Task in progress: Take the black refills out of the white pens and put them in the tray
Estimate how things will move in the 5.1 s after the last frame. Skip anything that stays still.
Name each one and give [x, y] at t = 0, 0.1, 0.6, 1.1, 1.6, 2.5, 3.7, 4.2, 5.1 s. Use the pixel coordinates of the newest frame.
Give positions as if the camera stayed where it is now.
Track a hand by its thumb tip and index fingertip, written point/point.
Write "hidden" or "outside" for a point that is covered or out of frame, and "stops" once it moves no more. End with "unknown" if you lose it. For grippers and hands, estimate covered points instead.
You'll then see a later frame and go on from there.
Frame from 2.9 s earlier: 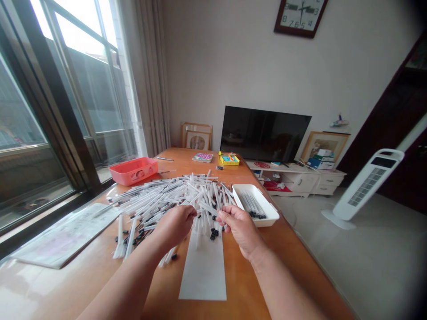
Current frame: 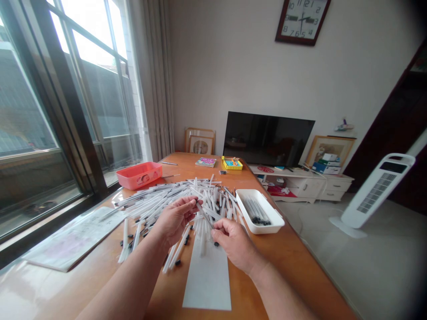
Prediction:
left hand: [198, 202]/[197, 199] [197, 202]/[197, 199] [198, 202]/[197, 200] [196, 200]/[196, 199] [197, 201]/[197, 202] [196, 199]/[195, 202] [195, 200]/[196, 198] [199, 202]/[200, 201] [203, 204]/[205, 207]
right hand: [213, 232]/[212, 235] [213, 231]/[212, 234] [214, 228]/[213, 232] [219, 220]/[219, 227] [221, 219]/[222, 222] [219, 218]/[218, 220] [215, 222]/[216, 226] [215, 222]/[212, 231] [212, 224]/[208, 234]

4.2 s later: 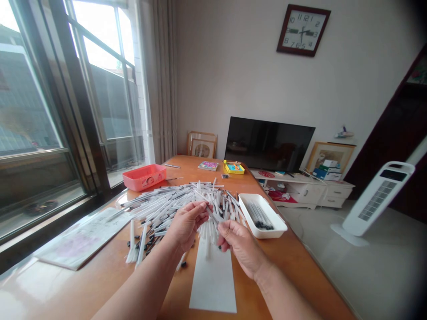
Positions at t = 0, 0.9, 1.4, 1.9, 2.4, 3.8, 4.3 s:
translucent white pen: [219, 220] [221, 231] [230, 226] [233, 223] [235, 221] [239, 213] [238, 214]
left hand: [207, 204]/[207, 204] [211, 207]/[213, 209] [175, 192]/[174, 194] [172, 212]/[173, 211] [174, 214]/[173, 216] [221, 217]/[223, 218] [221, 216]/[223, 218]
right hand: [223, 224]/[220, 233] [220, 227]/[215, 236] [231, 219]/[232, 226] [232, 218]/[234, 226] [235, 217]/[235, 225] [245, 210]/[244, 212] [242, 212]/[241, 214]

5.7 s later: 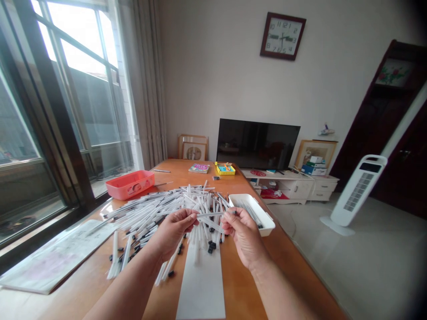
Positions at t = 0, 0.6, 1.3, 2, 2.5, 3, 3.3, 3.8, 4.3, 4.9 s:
translucent white pen: [218, 214] [237, 212] [255, 211] [248, 212] hidden hidden hidden hidden hidden hidden
translucent white pen: hidden hidden hidden hidden hidden hidden [174, 224] [198, 217] [208, 221] [211, 223]
left hand: [198, 214]/[199, 218] [199, 213]/[200, 210] [183, 206]/[183, 204] [158, 199]/[158, 198] unknown
right hand: [229, 213]/[228, 212] [243, 208]/[241, 209] [265, 213]/[263, 214] [261, 211]/[262, 205] [242, 213]/[239, 210] [234, 216]/[231, 217] [232, 217]/[229, 218] [226, 221]/[222, 214] [222, 223]/[218, 220] [226, 220]/[223, 218]

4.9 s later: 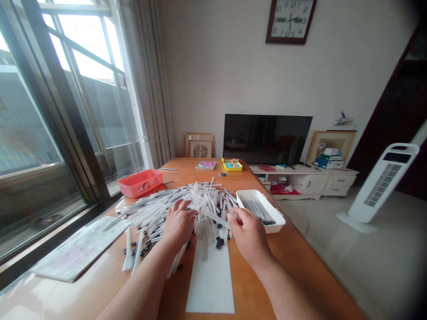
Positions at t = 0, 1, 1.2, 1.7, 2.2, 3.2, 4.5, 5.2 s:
black pen refill: [191, 211] [190, 206] [193, 208] [197, 213] [207, 219] hidden hidden hidden
black pen tip: hidden hidden hidden hidden hidden hidden [194, 235] [199, 216]
left hand: [193, 217]/[199, 216] [177, 195]/[176, 192] [179, 196]/[179, 192] [185, 198]/[185, 195] [202, 207]/[201, 206] [170, 217]/[172, 216] [187, 241]/[193, 241] [200, 215]/[201, 216]
right hand: [232, 216]/[229, 214] [221, 232]/[218, 234] [219, 234]/[215, 235] [217, 236]/[216, 241] [216, 236]/[217, 234] [224, 224]/[222, 222] [225, 223]/[223, 224] [219, 232]/[214, 231]

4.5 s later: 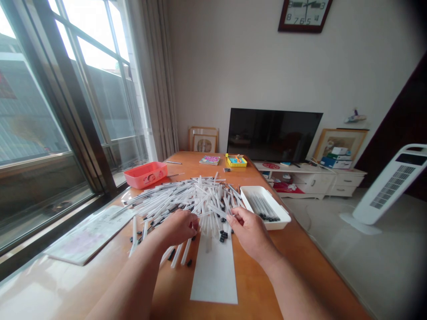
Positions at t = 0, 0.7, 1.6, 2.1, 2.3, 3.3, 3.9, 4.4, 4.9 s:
black pen tip: [198, 228] [205, 209] [208, 212] [209, 211] [209, 209] stops
left hand: [192, 232]/[198, 233] [205, 208]/[207, 209] [209, 210]/[210, 212] [210, 210]/[211, 213] [210, 209]/[211, 211] [209, 204]/[212, 208] [211, 205]/[212, 201] [211, 205]/[210, 210] [211, 205]/[211, 210]
right hand: [230, 217]/[228, 217] [224, 226]/[220, 225] [223, 227]/[218, 223] [223, 226]/[219, 224] [222, 224]/[221, 233] [222, 217]/[220, 231] [221, 218]/[218, 229] [220, 218]/[217, 229] [217, 223]/[219, 224]

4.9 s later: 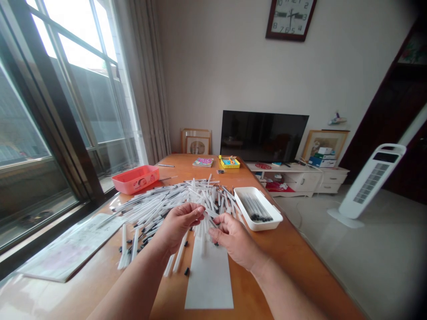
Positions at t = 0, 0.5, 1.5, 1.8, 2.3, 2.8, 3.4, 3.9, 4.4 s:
translucent white pen: [215, 226] [215, 224] [218, 234] [219, 232] [216, 236] [217, 239] [227, 230] stops
left hand: [204, 209]/[205, 214] [202, 209]/[205, 210] [202, 209]/[207, 209] [204, 209]/[207, 211] [204, 208]/[210, 210] [203, 209]/[207, 212] [173, 210]/[170, 211] [171, 223]/[173, 222] [169, 218]/[173, 217]
right hand: [211, 227]/[212, 228] [214, 223]/[212, 231] [216, 223]/[210, 235] [214, 222]/[212, 232] [216, 222]/[211, 234] [213, 223]/[208, 235] [225, 213]/[220, 220] stops

